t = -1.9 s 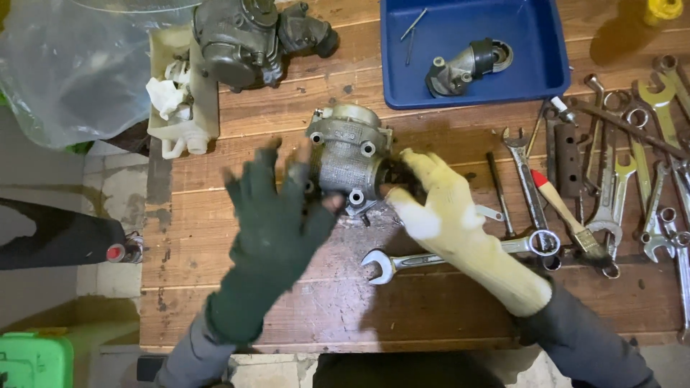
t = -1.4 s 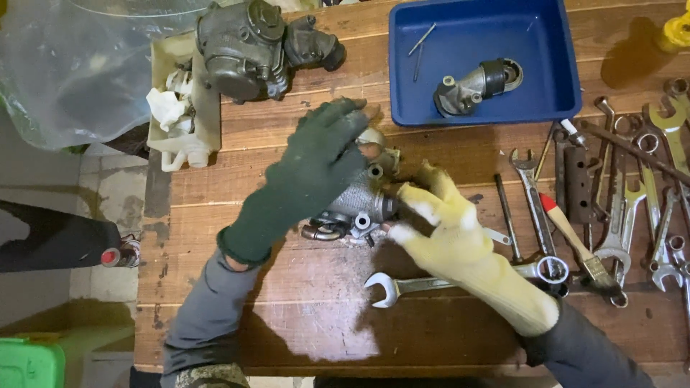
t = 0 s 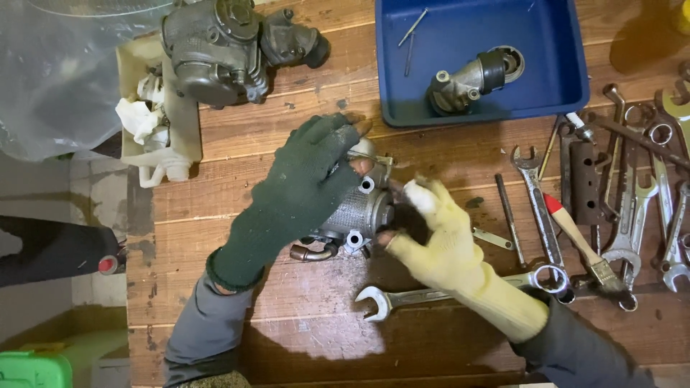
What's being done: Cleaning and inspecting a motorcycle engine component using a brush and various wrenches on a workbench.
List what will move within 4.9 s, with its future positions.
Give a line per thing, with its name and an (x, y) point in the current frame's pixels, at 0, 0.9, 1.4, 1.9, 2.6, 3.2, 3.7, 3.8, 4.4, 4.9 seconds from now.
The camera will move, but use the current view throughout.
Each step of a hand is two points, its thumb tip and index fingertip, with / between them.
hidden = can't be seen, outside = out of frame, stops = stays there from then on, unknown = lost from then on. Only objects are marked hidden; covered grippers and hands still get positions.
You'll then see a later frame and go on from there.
right hand: (382, 238)/(395, 185) (381, 238)/(397, 186) (381, 241)/(388, 189) (381, 240)/(397, 187) (381, 247)/(391, 185) (380, 240)/(402, 184) (380, 237)/(396, 188) (383, 240)/(390, 189) (384, 244)/(389, 189) (386, 235)/(394, 201)

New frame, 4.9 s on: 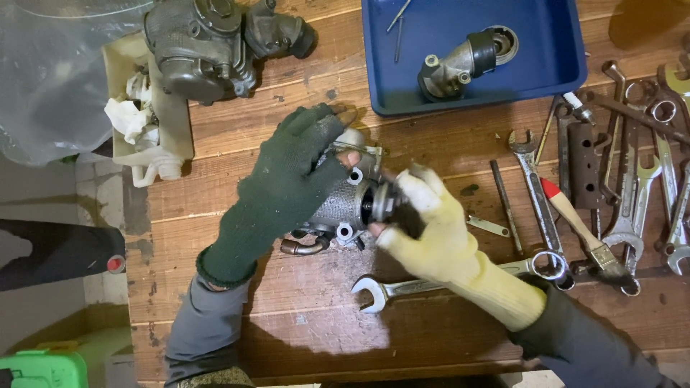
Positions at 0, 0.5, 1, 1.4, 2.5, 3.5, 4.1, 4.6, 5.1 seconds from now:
metal cylinder head: (335, 192) (338, 190) (341, 180) (341, 180) (341, 180) (341, 180) (341, 180) (334, 189) (319, 197)
round metal valve cap: (386, 200) (409, 175) (416, 194) (421, 194) (426, 181) (431, 182) (425, 179) (544, 54) (503, 4)
left hand: (353, 153)/(355, 120) (353, 153)/(353, 115) (418, 235)/(412, 161) (423, 221)/(410, 160) (410, 200)/(413, 166) (414, 207)/(430, 170) (415, 209)/(415, 162) (365, 171)/(362, 155) (347, 167)/(348, 161)
right hand: (375, 227)/(382, 192) (434, 174)/(419, 149) (450, 174)/(400, 175) (459, 190)/(409, 172) (457, 195)/(429, 155) (467, 177)/(419, 174) (464, 170)/(410, 168) (584, 74)/(580, 41) outside

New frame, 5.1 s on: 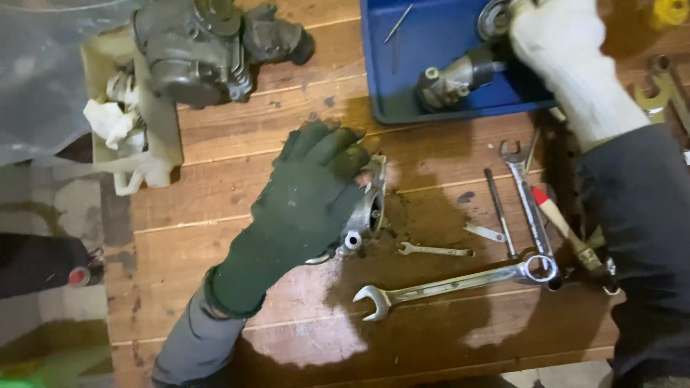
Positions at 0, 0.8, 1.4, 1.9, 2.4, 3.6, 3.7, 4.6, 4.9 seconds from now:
metal cylinder head: (340, 203) (362, 200) (364, 202) (364, 204) (361, 203) (368, 181) (364, 181) (339, 188) (334, 188)
left hand: (368, 173)/(365, 166) (369, 168)/(384, 137) (378, 167)/(382, 157) (386, 171)/(376, 172) (383, 171)/(389, 138) (374, 233)/(352, 161) (376, 239)/(354, 173) (335, 252)/(298, 196) (285, 200)/(282, 166)
right hand: outside/(539, 15) (531, 324)/(537, 301) (507, 316)/(509, 304) (499, 311)/(506, 298) stops

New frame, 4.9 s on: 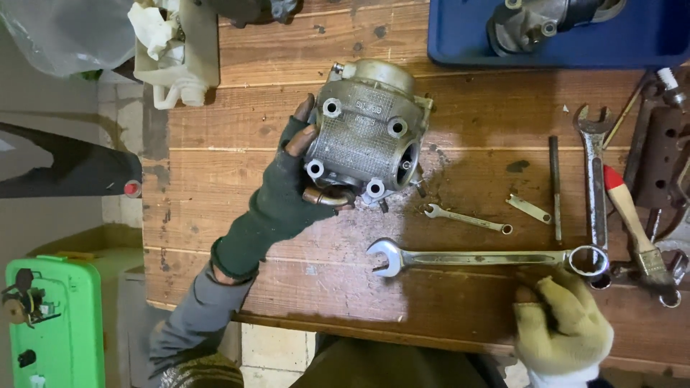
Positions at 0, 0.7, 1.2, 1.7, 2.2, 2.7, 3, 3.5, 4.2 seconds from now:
metal cylinder head: (367, 131) (370, 130) (370, 129) (366, 134) (367, 126) (364, 139) (362, 137) (353, 145) (307, 161)
left hand: (312, 135)/(316, 100) (358, 194)/(322, 114) (350, 176)/(318, 109) (354, 196)/(308, 111) (340, 181)/(307, 100) (324, 159)/(309, 80) (339, 147)/(303, 52) (320, 158)/(305, 70) (255, 187)/(246, 116)
right hand: (528, 296)/(536, 284) (530, 293)/(540, 279) (542, 316)/(564, 311) (423, 212)/(443, 174) (433, 192)/(447, 148) (440, 178)/(438, 149) (439, 168)/(442, 136) (399, 191)/(416, 165) (340, 225)/(347, 209)

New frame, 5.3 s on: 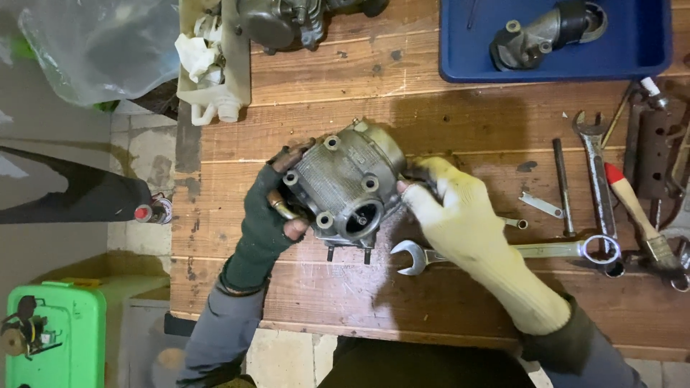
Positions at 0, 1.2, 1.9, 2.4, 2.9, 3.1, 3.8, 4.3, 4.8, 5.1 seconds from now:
metal cylinder head: (343, 185) (397, 158) (420, 144) (427, 139) (426, 141) (426, 141) (413, 152) (422, 144) (415, 149) (418, 151)
small combination wrench: (505, 222) (505, 222) (505, 222) (505, 222) (479, 212) (478, 210) (485, 222) (476, 220) (478, 207) (490, 210)
left hand: (304, 225)/(296, 149) (397, 90)/(406, 39) (436, 195)/(454, 130) (436, 174)/(450, 133) (432, 173)/(454, 131) (433, 172)/(454, 132) (424, 230)/(461, 153) (437, 200)/(457, 147) (436, 209)/(452, 154) (434, 219)/(458, 155)
right hand: (403, 186)/(406, 171) (362, 282)/(367, 231) (595, 267)/(592, 242) (607, 239)/(601, 232) (499, 228)/(494, 210) (507, 233)/(497, 209) (482, 240)/(484, 210) (490, 231)/(482, 207) (489, 221)/(487, 201) (501, 226)/(516, 196)

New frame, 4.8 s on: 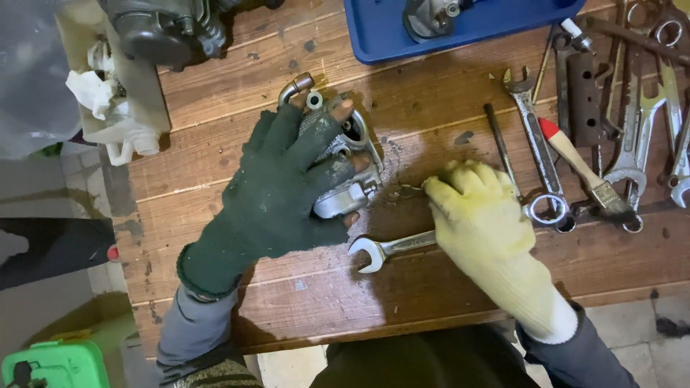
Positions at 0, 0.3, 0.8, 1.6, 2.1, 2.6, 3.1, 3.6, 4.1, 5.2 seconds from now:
metal cylinder head: (329, 155) (328, 159) (332, 162) (325, 142) (295, 125) (329, 159) (331, 159) (330, 155) (331, 159) (331, 162)
wooden paintbrush with red tip: (584, 171) (584, 171) (584, 171) (584, 171) (584, 171) (584, 171) (588, 168) (570, 189) (477, 189) (482, 171)
left hand: (367, 213)/(365, 154) (366, 224)/(365, 158) (365, 222)/(360, 153) (341, 191)/(322, 123) (318, 170)/(299, 116) (336, 210)/(332, 153) (343, 212)/(333, 157) (344, 212)/(330, 154) stops
right hand: (437, 203)/(430, 184) (449, 206)/(459, 172) (576, 221)/(601, 203) (631, 251)/(631, 266) (638, 253)/(651, 250) (648, 268)/(653, 251) (621, 208)/(636, 192) (597, 227)/(619, 221) (514, 212)/(520, 186) (565, 155)/(580, 134)

